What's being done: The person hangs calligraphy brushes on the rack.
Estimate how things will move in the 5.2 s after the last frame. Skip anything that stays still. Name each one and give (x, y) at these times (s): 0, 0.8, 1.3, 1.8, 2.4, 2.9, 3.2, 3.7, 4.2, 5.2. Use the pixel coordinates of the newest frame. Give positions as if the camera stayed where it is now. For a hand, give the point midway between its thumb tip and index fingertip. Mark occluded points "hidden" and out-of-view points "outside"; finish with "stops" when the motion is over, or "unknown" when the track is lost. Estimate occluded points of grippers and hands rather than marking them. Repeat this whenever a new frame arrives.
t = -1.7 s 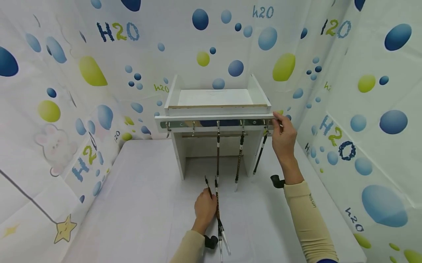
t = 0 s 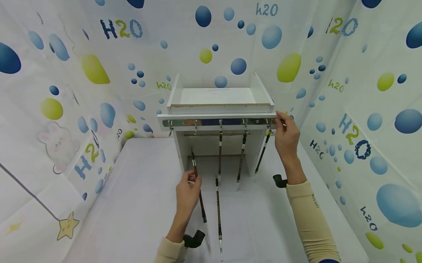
brown-handled calligraphy brush: (200, 196) (198, 185) (198, 178) (198, 176) (198, 170) (198, 162) (198, 159) stops
left hand: (192, 174) (192, 166) (194, 162) (194, 161) (195, 161) (195, 157) (195, 155) (195, 154) (194, 155) (212, 195)

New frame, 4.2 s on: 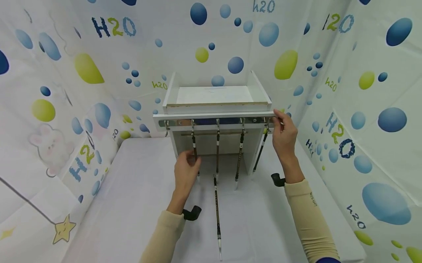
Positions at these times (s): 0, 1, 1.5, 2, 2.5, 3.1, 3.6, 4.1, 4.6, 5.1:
dark-handled calligraphy brush: (218, 217) (218, 217) (217, 217) (216, 216) (213, 214) (210, 208) (208, 203) (204, 193) (191, 184) (178, 181)
left hand: (192, 155) (210, 194) (212, 198) (210, 200) (209, 200) (206, 194) (205, 188) (201, 179) (186, 170) (171, 169)

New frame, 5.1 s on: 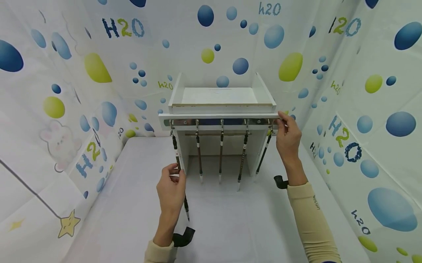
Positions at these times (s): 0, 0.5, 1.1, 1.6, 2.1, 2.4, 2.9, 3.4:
dark-handled calligraphy brush: (181, 179) (179, 179) (179, 177) (177, 171) (178, 162) stops
left hand: (174, 168) (173, 169) (172, 167) (172, 165) (173, 160) stops

